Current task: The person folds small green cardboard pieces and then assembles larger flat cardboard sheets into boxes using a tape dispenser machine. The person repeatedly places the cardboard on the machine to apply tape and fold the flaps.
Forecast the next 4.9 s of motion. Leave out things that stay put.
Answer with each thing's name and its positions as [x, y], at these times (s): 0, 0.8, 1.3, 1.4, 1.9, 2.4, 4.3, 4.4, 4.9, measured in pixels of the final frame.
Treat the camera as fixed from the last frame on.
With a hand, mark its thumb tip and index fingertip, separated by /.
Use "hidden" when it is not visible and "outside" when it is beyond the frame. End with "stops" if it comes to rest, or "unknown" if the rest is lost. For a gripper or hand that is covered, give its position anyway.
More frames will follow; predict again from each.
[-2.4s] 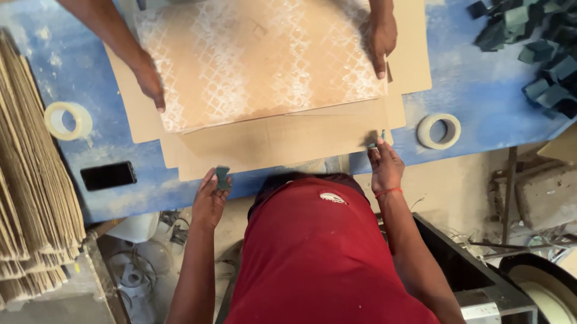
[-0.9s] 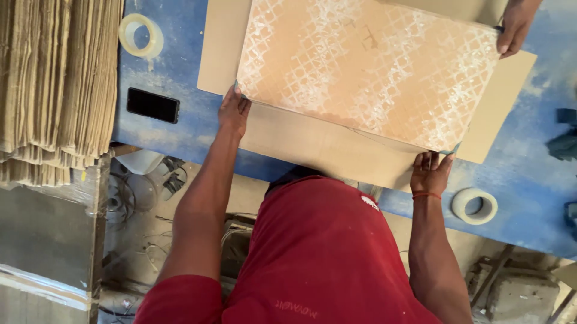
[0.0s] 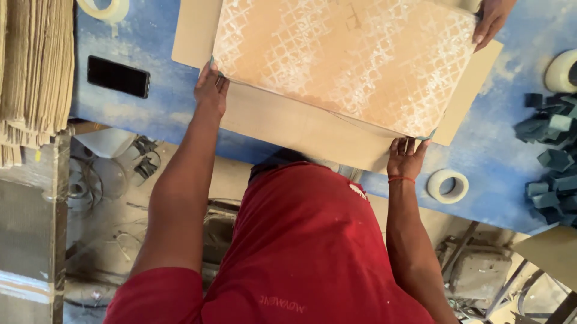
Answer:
patterned beige tile stack: [343, 50] [343, 50] [343, 50] [343, 50] [343, 50] [343, 50] [453, 310] [426, 307] outside
yellow and tan cardboard box sheet: [335, 63] [335, 63] [343, 52] [339, 51] [331, 53] [369, 10] outside outside outside
green corner protector: [215, 67] [215, 82] [210, 96] [210, 96] hidden hidden hidden hidden hidden
green corner protector: [427, 136] [426, 127] [417, 117] [417, 117] hidden hidden hidden hidden hidden
left hand: [215, 67]/[213, 63] [204, 82]/[209, 74] [208, 94]/[189, 96] [207, 101]/[198, 101] [211, 94]/[171, 82] [249, 41]/outside unknown
right hand: [433, 142]/[420, 136] [429, 133]/[427, 131] [419, 118]/[426, 126] [414, 121]/[419, 127] [378, 163]/[383, 147] [345, 186]/[348, 162] outside outside outside

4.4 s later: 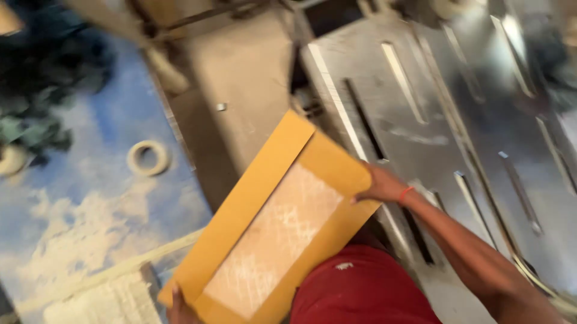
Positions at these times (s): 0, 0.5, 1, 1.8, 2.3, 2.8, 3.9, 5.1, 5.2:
patterned beige tile stack: [273, 238] [400, 156] [423, 151] [414, 158] [429, 137] [459, 119] [410, 116] hidden hidden
yellow and tan cardboard box sheet: [273, 236] [362, 169] [373, 160] [369, 156] [379, 154] [430, 136] [410, 103] hidden hidden
left hand: [177, 278]/[184, 271] [269, 173]/[268, 176] [281, 159]/[278, 159] [281, 165]/[277, 162] [293, 159]/[288, 154] [352, 146]/[313, 145] [260, 197]/[251, 186] [180, 254]/[183, 256] [179, 255]/[183, 257]
right hand: [354, 202]/[354, 165] [456, 163]/[490, 138] [409, 178]/[446, 184] [406, 170]/[442, 174] [421, 168]/[455, 173] [436, 174]/[468, 174] [402, 136]/[413, 136] [70, 166]/[76, 169] [69, 162]/[75, 166]

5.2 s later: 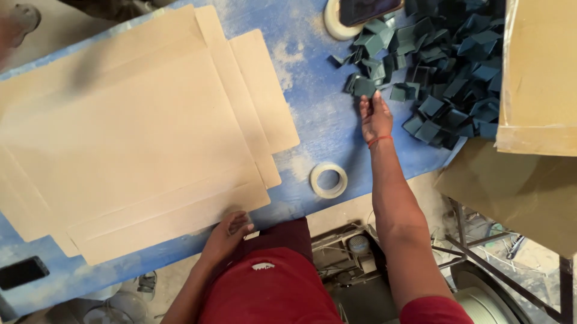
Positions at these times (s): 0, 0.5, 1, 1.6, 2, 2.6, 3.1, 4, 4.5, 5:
green corner protector: [363, 86] [342, 120] [162, 279] [101, 304] [102, 282] [92, 272] [94, 258] [90, 263] [78, 256] [46, 268]
green corner protector: hidden hidden [165, 286] outside outside [151, 323] [168, 266] [192, 247] [191, 253] [229, 247]
left hand: [250, 227]/[245, 214] [258, 199]/[263, 183] [141, 289]/[167, 275] [83, 318]/[107, 300] [85, 293]/[95, 274] [76, 280]/[93, 267] [79, 264]/[92, 257] [80, 270]/[80, 264] [69, 259]/[69, 255] [37, 275]/[41, 270]
right hand: [379, 93]/[372, 93] [362, 121]/[357, 125] [181, 290]/[178, 280] outside outside outside/[151, 316] [169, 270]/[172, 258] [192, 253]/[195, 246] [193, 257]/[195, 254] [226, 252]/[235, 241]

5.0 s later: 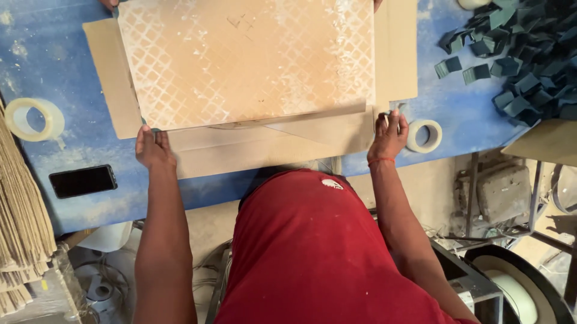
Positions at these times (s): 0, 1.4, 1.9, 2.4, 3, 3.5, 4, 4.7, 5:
yellow and tan cardboard box sheet: [252, 67] [252, 67] [252, 67] [252, 67] [271, 98] [221, 79] outside outside [370, 19]
patterned beige tile stack: [248, 54] [248, 54] [248, 54] [248, 54] [248, 54] [248, 54] [248, 54] outside outside
green corner protector: [150, 127] [186, 117] [175, 122] [168, 117] [165, 122] hidden hidden hidden hidden
green corner protector: [393, 112] [393, 163] [381, 159] [380, 149] [380, 137] hidden hidden hidden hidden
left hand: [145, 128]/[146, 126] [181, 112]/[183, 110] [169, 120]/[169, 119] [161, 115]/[162, 113] [160, 118]/[161, 121] [119, 139]/[109, 133] [131, 48]/[62, 50] [172, 102]/[134, 43] [156, 53]/[157, 59]
right hand: [395, 113]/[397, 110] [399, 168]/[394, 159] [389, 164]/[384, 159] [384, 151]/[380, 146] [385, 138]/[381, 139] [340, 117]/[347, 108] [321, 141]/[316, 130] [352, 121]/[364, 114] [396, 109]/[401, 84]

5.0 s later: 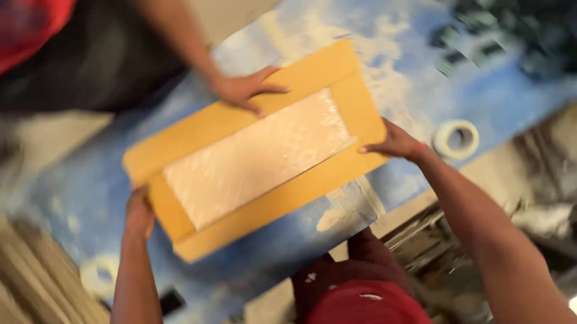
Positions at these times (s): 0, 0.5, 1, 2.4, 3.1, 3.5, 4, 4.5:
yellow and tan cardboard box sheet: [257, 155] [351, 250] outside outside outside outside outside outside
patterned beige tile stack: [257, 157] [371, 279] outside outside outside outside outside outside
left hand: [144, 183]/[151, 179] [249, 130]/[274, 118] unknown
right hand: [360, 152]/[364, 118] [382, 241]/[392, 209] outside outside outside outside outside outside

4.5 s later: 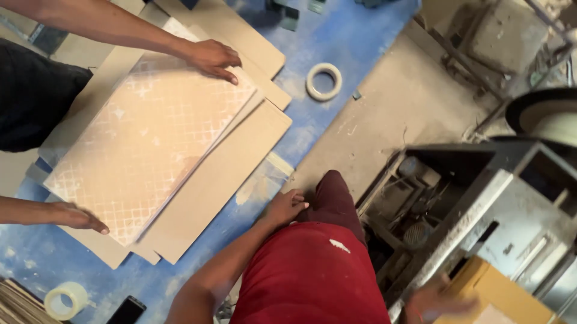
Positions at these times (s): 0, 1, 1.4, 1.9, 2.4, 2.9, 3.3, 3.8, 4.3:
yellow and tan cardboard box sheet: [167, 144] [167, 144] [167, 144] [167, 144] [167, 144] [167, 144] [167, 144] [160, 149] [155, 182]
green corner protector: hidden [274, 63] [247, 152] [209, 200] [132, 234] [135, 242] [136, 243] [142, 243] hidden
green corner protector: hidden [267, 53] [249, 149] [216, 192] [231, 217] [268, 113] [258, 107] [257, 91] hidden
left hand: [306, 206]/[301, 194] [258, 161]/[247, 154] [225, 164]/[231, 153] [193, 203]/[196, 190] [125, 236]/[126, 233] [128, 245]/[131, 241] [136, 244]/[134, 245] [143, 243]/[137, 254] [152, 228]/[127, 258]
right hand: [435, 252]/[467, 263] [273, 60]/[279, 46] [248, 138]/[249, 137] [216, 188]/[214, 180] [243, 216]/[232, 213] [271, 110]/[271, 110] [262, 105]/[261, 106] [256, 95]/[267, 84] [257, 144]/[242, 133]

